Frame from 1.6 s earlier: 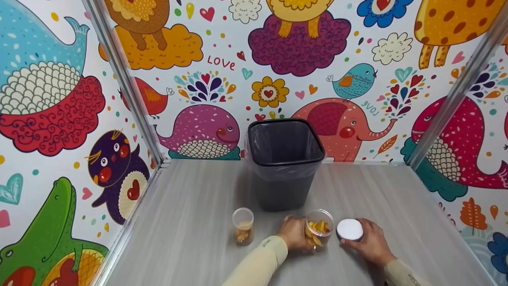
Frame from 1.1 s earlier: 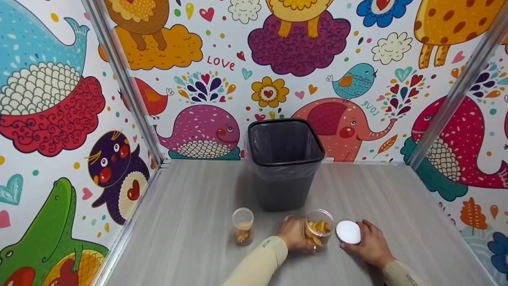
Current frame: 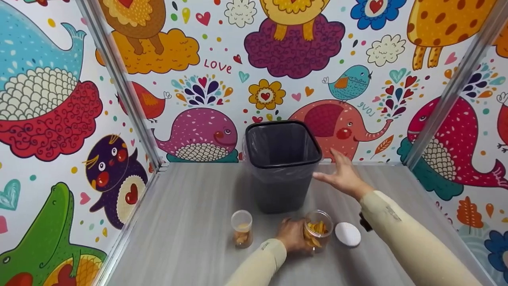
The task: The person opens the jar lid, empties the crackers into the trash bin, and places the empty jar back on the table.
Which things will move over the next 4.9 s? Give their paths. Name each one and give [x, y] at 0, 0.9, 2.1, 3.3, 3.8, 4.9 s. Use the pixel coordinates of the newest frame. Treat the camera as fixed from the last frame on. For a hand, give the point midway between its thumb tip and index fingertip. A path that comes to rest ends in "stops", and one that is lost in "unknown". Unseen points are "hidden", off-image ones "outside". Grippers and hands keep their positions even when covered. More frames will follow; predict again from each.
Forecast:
large clear plastic jar: [317, 230] [318, 230] [322, 231] [243, 153] [250, 134] [262, 138]
yellow crackers: [315, 232] [315, 233] [319, 234] [244, 159] [246, 140] [257, 139]
left hand: [311, 242] [313, 244] [318, 246] [250, 167] [244, 147] [248, 133]
right hand: [323, 165] [307, 157] stops

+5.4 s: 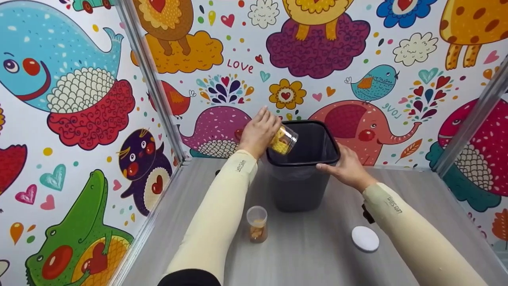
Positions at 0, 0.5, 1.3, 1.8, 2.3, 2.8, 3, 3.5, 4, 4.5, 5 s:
large clear plastic jar: [282, 139] [281, 140] [285, 130] [293, 127] [304, 167] [316, 214] [323, 223] [333, 228] [335, 230] [333, 231] [330, 233]
left hand: [273, 129] [277, 125] [270, 128] [290, 138] [305, 178] [316, 225] [322, 235] [329, 241] [330, 242] [329, 245] [322, 244]

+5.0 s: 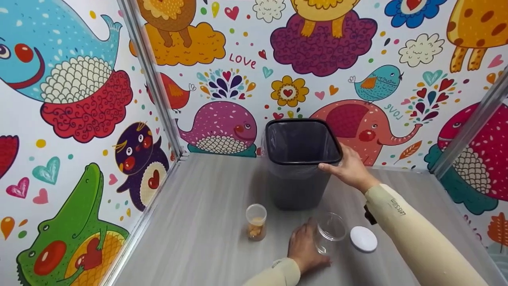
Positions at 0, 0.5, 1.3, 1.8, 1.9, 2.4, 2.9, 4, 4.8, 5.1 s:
left hand: [321, 243] [303, 254] [244, 235] [254, 232] [255, 232] stops
right hand: [327, 156] [326, 156] [327, 156] [327, 156] [328, 156] [327, 156] [327, 156] [328, 157] [315, 168] [273, 210]

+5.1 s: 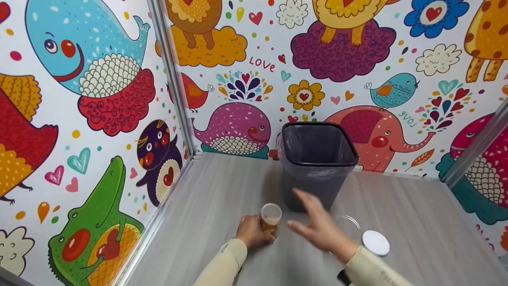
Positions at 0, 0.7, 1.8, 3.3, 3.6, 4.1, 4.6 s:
right hand: [292, 209] [276, 223] [268, 216] stops

